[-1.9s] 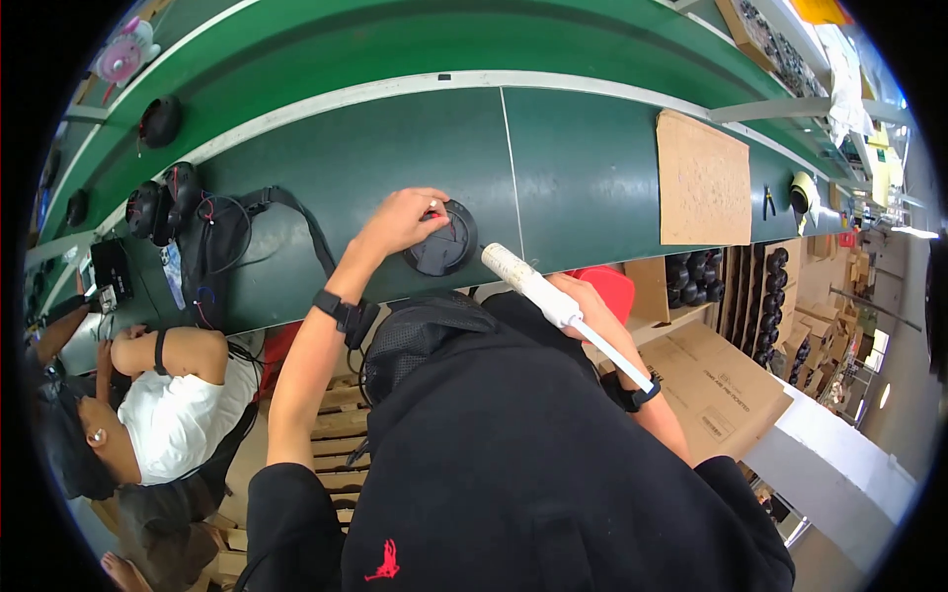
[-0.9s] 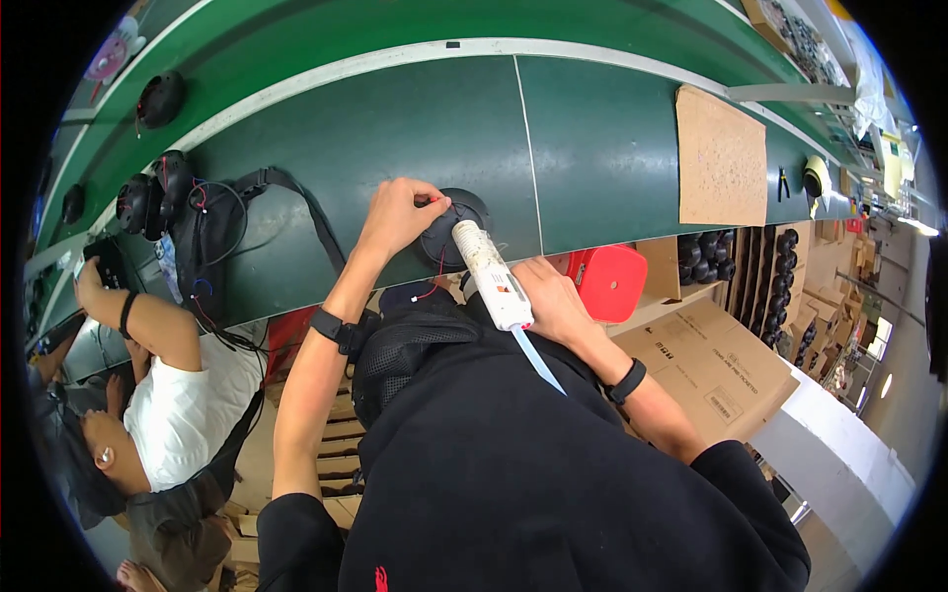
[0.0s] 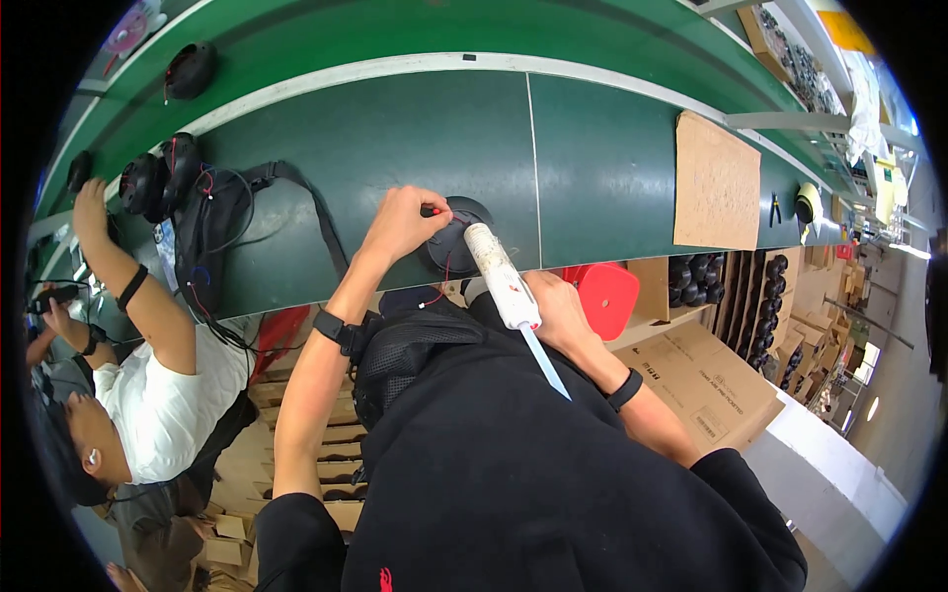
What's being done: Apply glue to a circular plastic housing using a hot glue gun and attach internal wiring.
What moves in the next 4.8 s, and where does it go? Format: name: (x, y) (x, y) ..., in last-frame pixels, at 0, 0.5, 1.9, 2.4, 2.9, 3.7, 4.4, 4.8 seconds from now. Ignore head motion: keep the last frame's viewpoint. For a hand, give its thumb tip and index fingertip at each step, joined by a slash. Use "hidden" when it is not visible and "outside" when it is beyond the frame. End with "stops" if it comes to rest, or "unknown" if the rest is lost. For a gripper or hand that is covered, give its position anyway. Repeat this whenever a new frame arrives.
white hot glue gun: (502, 277) (504, 275) (497, 295) (504, 295) (510, 292) (612, 227) (661, 231) (637, 220)
round black plastic housing with wires: (458, 235) (458, 235) (453, 234) (450, 234) (449, 235) (476, 219) (551, 141) (551, 141)
round black plastic housing with wires: (190, 71) (190, 71) (190, 71) (190, 71) (190, 71) (190, 71) outside outside
left hand: (446, 216)/(444, 207) (448, 212)/(446, 205) (435, 235)/(432, 237) (424, 251)/(420, 249) (424, 255)/(420, 252) (453, 229)/(456, 214) (293, 59)/(277, 38) (341, 107)/(331, 88)
right hand: (513, 306)/(528, 291) (519, 306)/(531, 291) (518, 317)/(525, 300) (523, 315)/(532, 302) (533, 324)/(532, 297) (603, 258)/(600, 246) (647, 259)/(645, 248) (629, 253)/(623, 238)

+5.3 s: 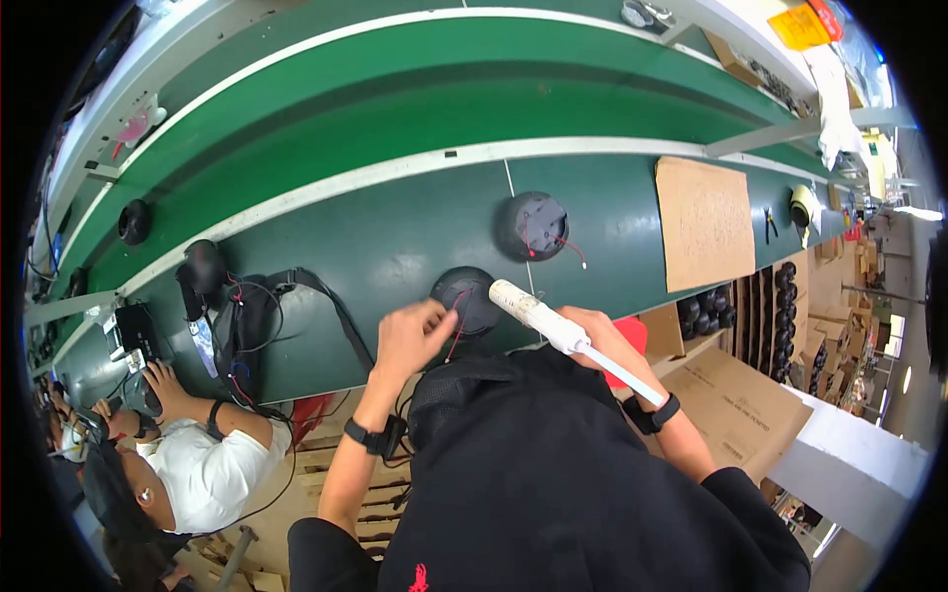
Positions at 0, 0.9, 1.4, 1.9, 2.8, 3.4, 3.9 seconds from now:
white hot glue gun: (539, 318) (502, 342) (499, 343) (502, 339) (515, 334) (509, 364) (509, 350)
round black plastic housing with wires: (465, 300) (478, 331) (474, 332) (474, 332) (463, 318) (461, 324) (454, 327)
left hand: (455, 321)/(444, 317) (464, 271)/(455, 277) (462, 270)/(452, 275) (454, 290)/(449, 286) (469, 335)/(442, 347) (452, 314)/(445, 323) (453, 308)/(449, 321)
right hand: (564, 345)/(560, 326) (534, 362)/(522, 339) (531, 363)/(520, 341) (522, 362)/(526, 343) (534, 362)/(536, 346) (538, 380)/(529, 359) (535, 366)/(536, 353)

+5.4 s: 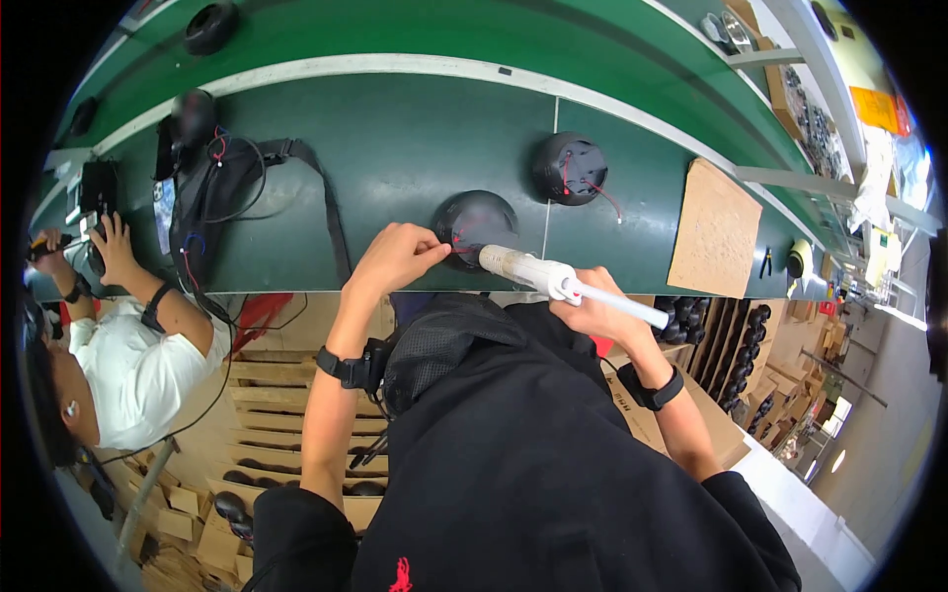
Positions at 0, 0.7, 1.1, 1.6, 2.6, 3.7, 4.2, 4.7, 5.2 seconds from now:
white hot glue gun: (530, 272) (653, 261) (590, 287) (529, 307) (532, 300) (659, 205) (661, 207) (661, 207) hidden
round black plastic housing with wires: (570, 169) (570, 169) (570, 169) (570, 169) (570, 169) (570, 169) (566, 174) (540, 191) (432, 347)
round black plastic housing with wires: (477, 229) (471, 230) (474, 227) (482, 228) (486, 226) (467, 226) (410, 311) (382, 498) (272, 493)
left hand: (441, 249)/(433, 252) (461, 276)/(442, 198) (478, 290)/(467, 292) (462, 222)/(456, 224) (460, 221)/(457, 221) (480, 277)/(428, 201) (446, 349)/(364, 327) (389, 487)/(377, 505) (273, 487)/(282, 508)
right hand: (561, 303)/(556, 284) (642, 298)/(638, 272) (600, 320)/(597, 296) (553, 327)/(551, 305) (556, 324)/(552, 296) (651, 235)/(668, 215) (564, 211)/(582, 137) (545, 208)/(572, 143) (456, 380)/(444, 292)

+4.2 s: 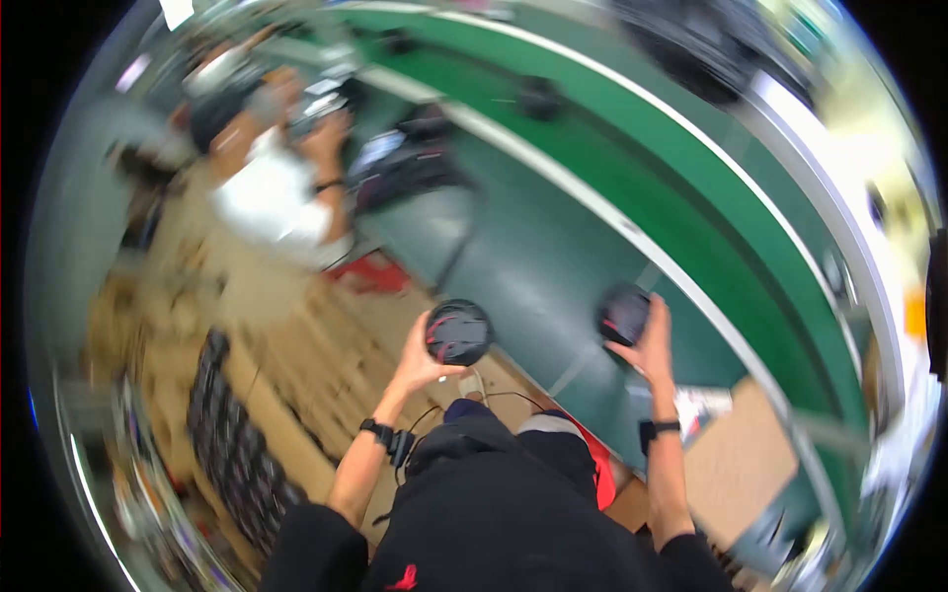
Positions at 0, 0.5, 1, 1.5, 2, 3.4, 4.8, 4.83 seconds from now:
white hot glue gun: (699, 403) (699, 403) hidden hidden hidden (697, 403) (682, 442) (681, 444)
round black plastic housing with wires: (625, 315) (601, 318) (449, 347) (337, 359) (249, 392) hidden hidden hidden
round black plastic housing with wires: (458, 333) (315, 448) (251, 372) (246, 354) (246, 354) hidden hidden hidden
round black plastic housing with wires: (539, 98) (539, 98) (539, 98) (539, 98) (539, 98) (539, 98) (616, 154) (624, 164)
left hand: (457, 371)/(422, 314) (328, 444)/(306, 448) (257, 368)/(245, 387) (297, 388)/(282, 393) (342, 455)/(322, 458) (479, 333)/(471, 333) (611, 176)/(605, 152) (624, 188)/(614, 160)
right hand: (608, 344)/(652, 294) (596, 333)/(642, 294) (443, 380)/(481, 308) (342, 391)/(340, 323) (263, 402)/(238, 372) (654, 442)/(682, 435) (647, 450)/(661, 444) (646, 454)/(661, 448)

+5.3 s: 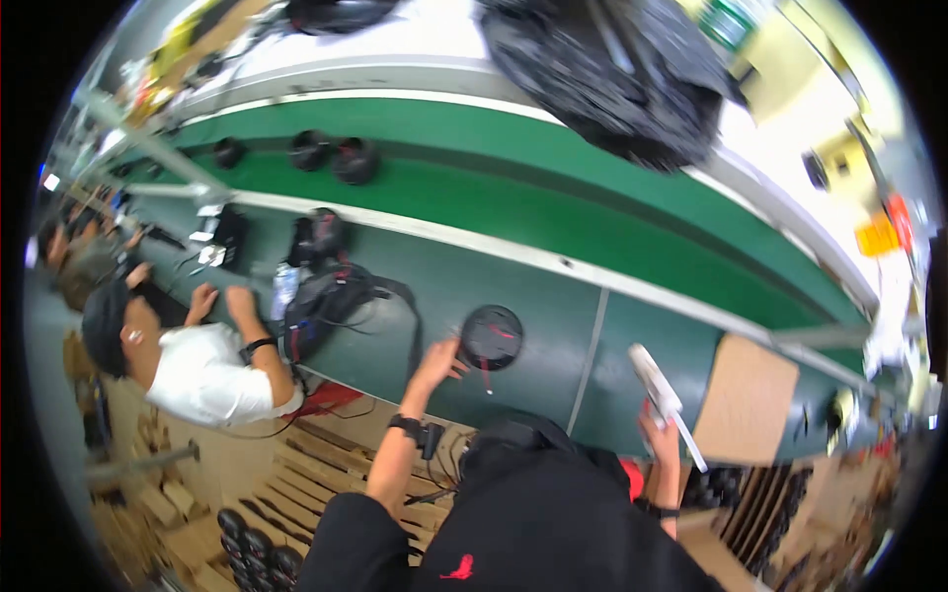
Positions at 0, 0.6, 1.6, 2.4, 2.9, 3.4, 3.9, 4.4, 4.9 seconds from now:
white hot glue gun: (656, 385) (617, 411) (584, 452) (579, 449) (585, 450) (585, 445) (585, 441) (605, 449) (577, 458)
round black plastic housing with wires: (492, 337) (543, 379) (550, 399) (550, 398) (548, 396) (547, 395) (548, 396) (562, 413) (562, 415)
left hand: (456, 338)/(462, 336) (518, 382)/(506, 376) (537, 399)/(529, 394) (541, 398)/(534, 394) (533, 406)/(529, 403) (527, 423)/(525, 416) (527, 419)/(529, 397) (519, 423)/(524, 411) (581, 393)/(579, 393)
right hand: (642, 416)/(646, 403) (615, 441)/(624, 432) (599, 472)/(597, 454) (593, 469)/(596, 454) (599, 469)/(604, 455) (600, 468)/(604, 453) (601, 466)/(604, 449) (610, 476)/(615, 453) (584, 479)/(593, 464)

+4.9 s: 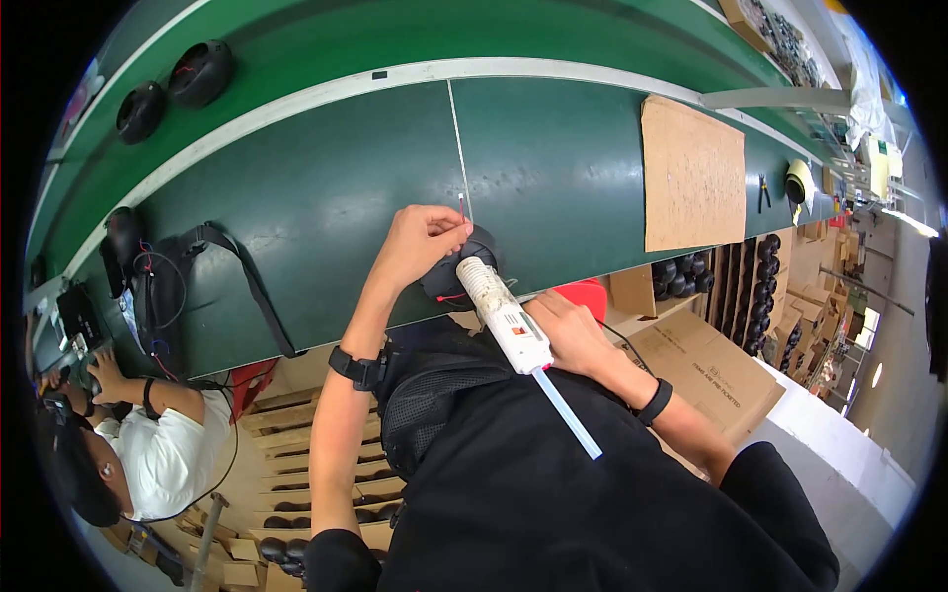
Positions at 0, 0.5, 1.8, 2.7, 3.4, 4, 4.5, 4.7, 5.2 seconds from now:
white hot glue gun: (505, 317) (505, 308) (605, 221) (576, 161) (625, 162) (581, 194) (630, 219) (631, 222) (610, 284)
round black plastic housing with wires: (459, 266) (456, 261) (460, 260) (397, 521) (357, 513) hidden hidden hidden hidden
round black plastic housing with wires: (201, 73) (201, 73) (201, 73) (201, 73) (201, 73) (201, 73) (350, 14) (435, 103) (437, 174)
left hand: (467, 230)/(467, 229) (449, 230)/(446, 229) (465, 306)/(427, 228) (380, 505)/(393, 523) (368, 507)/(368, 505) (341, 299)/(336, 288) (331, 55)/(320, 38) (432, 159)/(416, 141) (446, 236)/(436, 218)
right hand: (527, 340)/(529, 316) (528, 335)/(532, 314) (600, 255)/(600, 249) (584, 184)/(593, 160) (600, 216)/(603, 183) (587, 238)/(601, 205) (611, 244)/(608, 231) (619, 249)/(615, 236) (589, 312)/(584, 294)

